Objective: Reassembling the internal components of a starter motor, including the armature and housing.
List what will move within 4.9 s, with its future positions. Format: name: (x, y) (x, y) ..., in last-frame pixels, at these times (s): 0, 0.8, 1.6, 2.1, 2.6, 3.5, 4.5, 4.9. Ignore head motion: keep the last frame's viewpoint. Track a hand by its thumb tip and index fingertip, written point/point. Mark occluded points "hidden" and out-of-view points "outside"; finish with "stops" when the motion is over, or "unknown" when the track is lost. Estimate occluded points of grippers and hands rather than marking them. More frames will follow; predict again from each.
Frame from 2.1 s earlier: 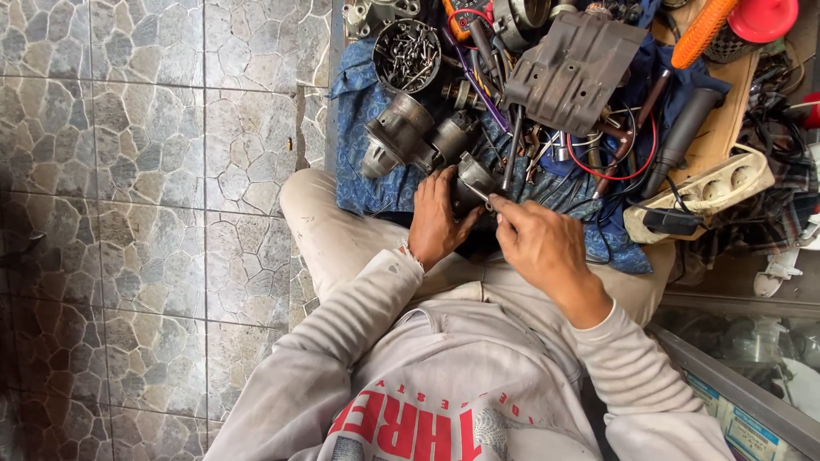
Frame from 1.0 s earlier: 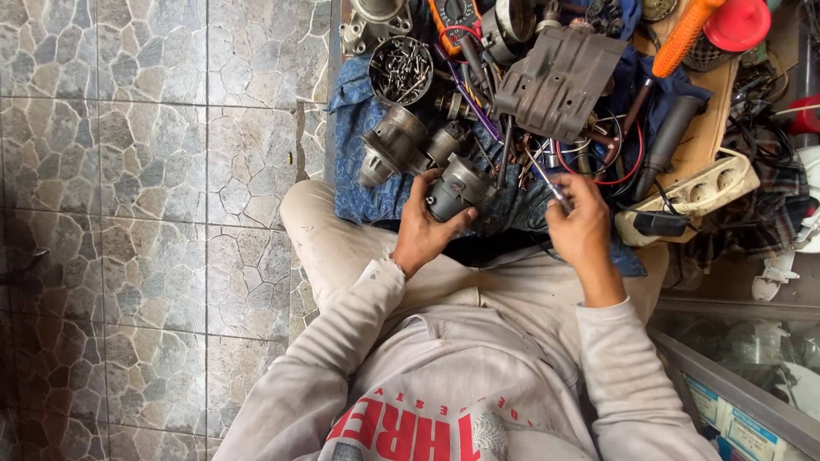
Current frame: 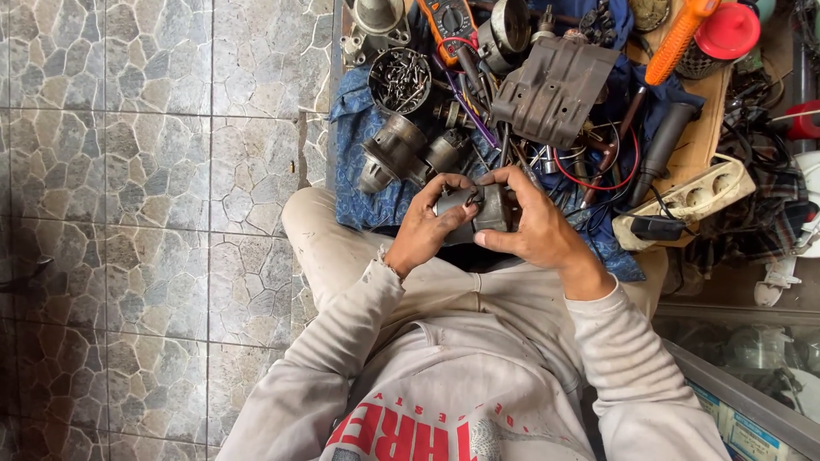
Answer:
grey motor end cap: (493, 209) (519, 191) (613, 111) stops
black cylindrical motor housing: (456, 214) (443, 217) (449, 221) (450, 219) (457, 224) (600, 125) hidden hidden
brush holder ring: hidden (453, 211) (458, 213) (465, 210) (479, 213) (417, 193) (414, 196) (428, 203)
left hand: (472, 208)/(471, 187) (445, 197)/(447, 191) (434, 190)/(455, 187) (434, 188)/(452, 189) (455, 195)/(458, 198) (437, 196)/(434, 180) (399, 202)/(403, 175) (411, 207)/(415, 180)
right hand: (480, 241)/(485, 180) (502, 206)/(507, 159) (591, 131)/(640, 96) (547, 158)/(562, 141) (481, 205)/(485, 187) (586, 142)/(641, 83) (461, 217)/(454, 190) (466, 201)/(463, 193)

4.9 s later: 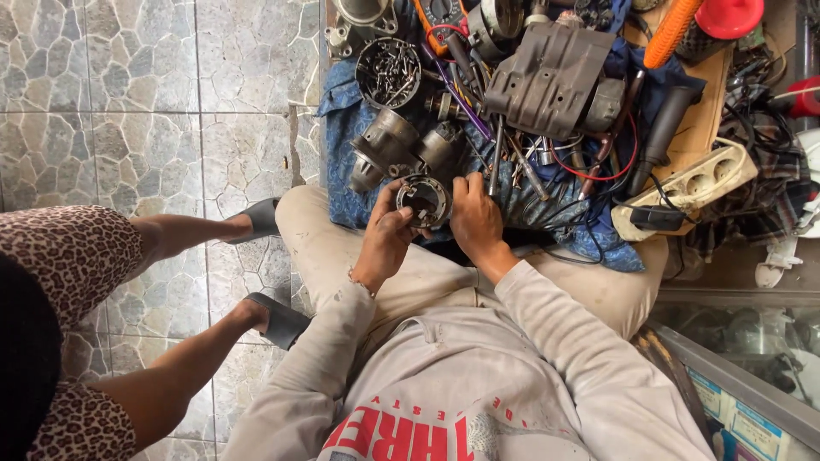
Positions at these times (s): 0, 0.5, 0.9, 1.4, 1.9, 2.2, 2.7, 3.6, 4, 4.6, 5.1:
brush holder ring: (422, 202) (430, 200) (437, 202) (435, 202) (457, 199) (461, 194) (462, 196) (470, 192) (464, 183) (462, 173) (462, 173)
starter nose housing: (372, 160) (372, 160) (372, 160) (372, 160) (372, 160) (372, 160) (372, 160) (372, 160) (372, 159) (372, 159) (386, 185)
ring gear and pinion drive assembly: (392, 129) (392, 129) (392, 129) (392, 129) (392, 129) (392, 129) (392, 129) (392, 129) (383, 135) (372, 142) (385, 170)
silver starter solenoid: (438, 145) (438, 145) (438, 145) (438, 145) (438, 145) (438, 145) (438, 145) (438, 145) (438, 145) (418, 141) (428, 163)
left hand: (404, 207)/(407, 178) (414, 205)/(415, 178) (420, 205)/(421, 181) (417, 206)/(420, 179) (453, 202)/(442, 173) (461, 197)/(447, 172) (459, 199)/(441, 175) (458, 187)/(454, 180) (433, 137)/(396, 91) (398, 152)/(356, 124) (409, 193)/(375, 146)
right hand: (462, 195)/(458, 187) (482, 231)/(478, 222) (480, 214)/(477, 182) (464, 233)/(465, 223) (506, 212)/(512, 208) (515, 189)/(523, 183) (523, 166)/(527, 158) (477, 196)/(483, 159) (467, 199)/(465, 156) (432, 169)/(453, 129) (420, 188)/(426, 145)

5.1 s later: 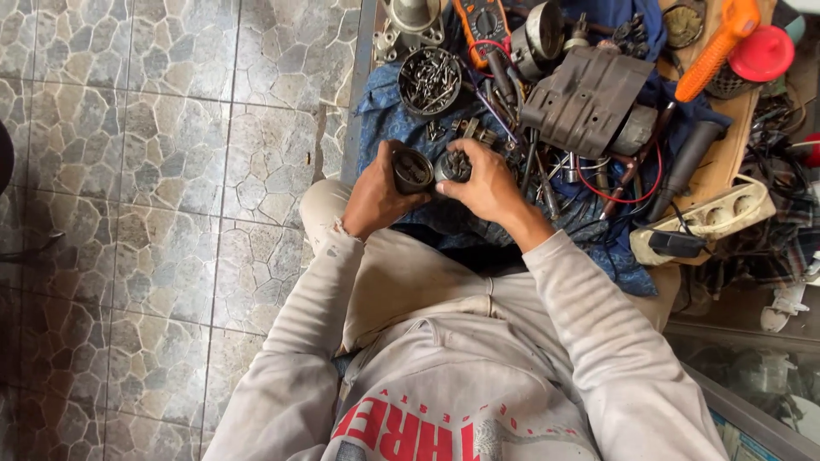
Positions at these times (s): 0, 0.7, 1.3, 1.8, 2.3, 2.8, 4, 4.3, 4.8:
starter nose housing: (410, 183) (421, 185) (434, 174) (433, 174) (435, 175) (435, 175) (433, 182) (435, 177) (440, 176)
silver starter solenoid: (452, 166) (463, 161) (511, 115) (485, 91) (474, 106) hidden hidden (483, 124) (483, 124)
right hand: (440, 191)/(450, 151) (450, 188)/(455, 134) (504, 119)/(521, 90) (468, 104)/(496, 65) (473, 116)/(473, 96) (468, 133)/(468, 127) (453, 114)/(461, 119) (462, 63)/(464, 67) (566, 138)/(569, 125)

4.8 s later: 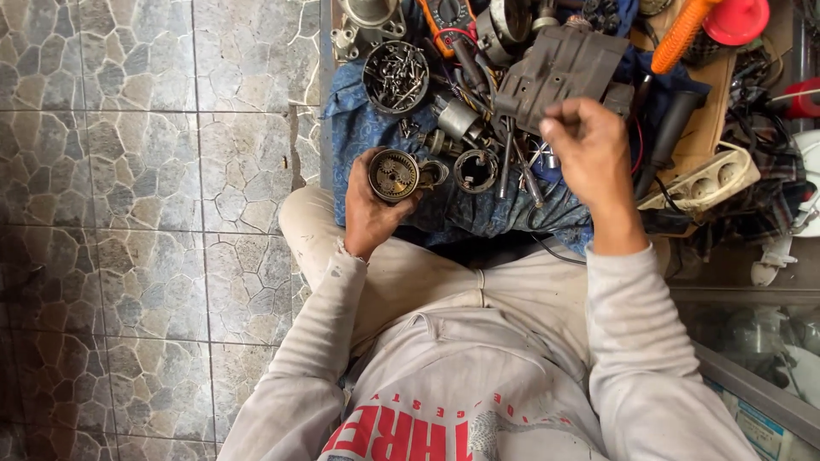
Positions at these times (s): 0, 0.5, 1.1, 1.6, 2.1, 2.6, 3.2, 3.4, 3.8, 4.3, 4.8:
starter nose housing: (420, 177) (430, 191) hidden hidden (411, 175) (404, 166) hidden hidden hidden (407, 158) (382, 151)
ring gear and pinion drive assembly: (392, 175) (406, 189) (409, 193) (409, 191) (381, 177) (372, 168) (386, 176) (383, 177) (381, 168) (376, 166) (351, 164)
small planet gear: (402, 175) (416, 190) hidden hidden (461, 188) hidden hidden hidden hidden hidden hidden
small planet gear: (386, 184) (401, 199) hidden hidden (376, 189) (368, 180) (383, 184) (396, 176) (425, 157) (465, 130) hidden
small planet gear: (388, 168) (400, 182) hidden hidden (373, 173) (365, 164) (381, 168) hidden hidden hidden hidden
left hand: (422, 197)/(384, 149) (431, 208)/(398, 160) (428, 212)/(406, 163) (428, 208)/(404, 161) (413, 197)/(371, 153) (411, 183)/(360, 146) (417, 193)/(377, 150) (416, 190)/(377, 152) (417, 183)/(376, 148) (407, 181)/(362, 146) (392, 164)/(332, 149)
right hand: (545, 127)/(546, 113) (453, 200)/(454, 188) (419, 204)/(429, 190) (421, 198)/(431, 187) (451, 194)/(454, 181) (437, 198)/(433, 181) (398, 177)/(404, 168) (385, 173)/(396, 167) (379, 173)/(398, 163) (444, 124)/(458, 119) (423, 172)/(430, 170)

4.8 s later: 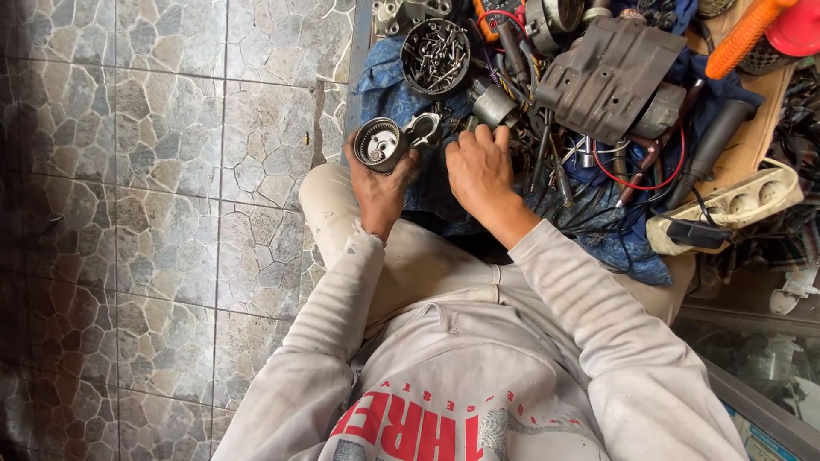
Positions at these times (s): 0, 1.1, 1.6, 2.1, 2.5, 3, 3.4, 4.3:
starter nose housing: (413, 134) (419, 139) (437, 150) (435, 152) (433, 153) (431, 155) (408, 139) (482, 169)
ring gear and pinion drive assembly: (379, 145) (386, 152) (405, 161) (404, 171) (403, 171) (402, 160) (375, 154) (454, 162)
left hand: (421, 149)/(362, 128) (428, 160)/(371, 132) (440, 177)/(389, 141) (436, 184)/(397, 139) (437, 181)/(400, 137) (433, 179)/(389, 137) (419, 155)/(359, 135) (467, 202)/(438, 108)
right hand: (451, 160)/(458, 158) (439, 205)/(444, 206) (430, 186)/(425, 181) (413, 169)/(414, 169) (418, 173)/(411, 162) (439, 134)/(437, 113) (445, 194)/(455, 180) (443, 226)/(497, 123)

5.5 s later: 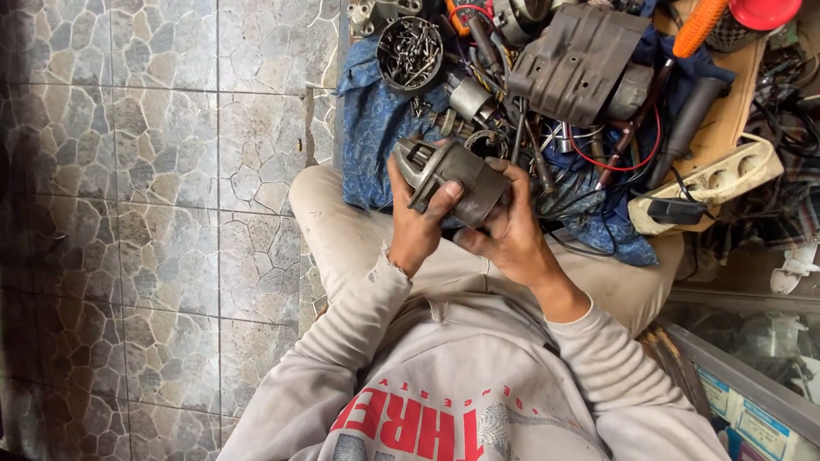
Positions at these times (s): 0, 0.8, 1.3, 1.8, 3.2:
starter nose housing: (428, 170) (438, 176) (411, 155) (392, 152) (407, 176)
ring gear and pinion drive assembly: (480, 195) (479, 220) (485, 217) (508, 219) (623, 180)
left hand: (461, 188)/(417, 137) (468, 203)/(419, 133) (423, 173)/(394, 118) (343, 131)/(392, 123) (368, 152)/(404, 151)
right hand: (456, 239)/(494, 159) (492, 203)/(466, 208) (517, 204)/(479, 211) (554, 211)/(500, 209) (685, 165)/(587, 180)

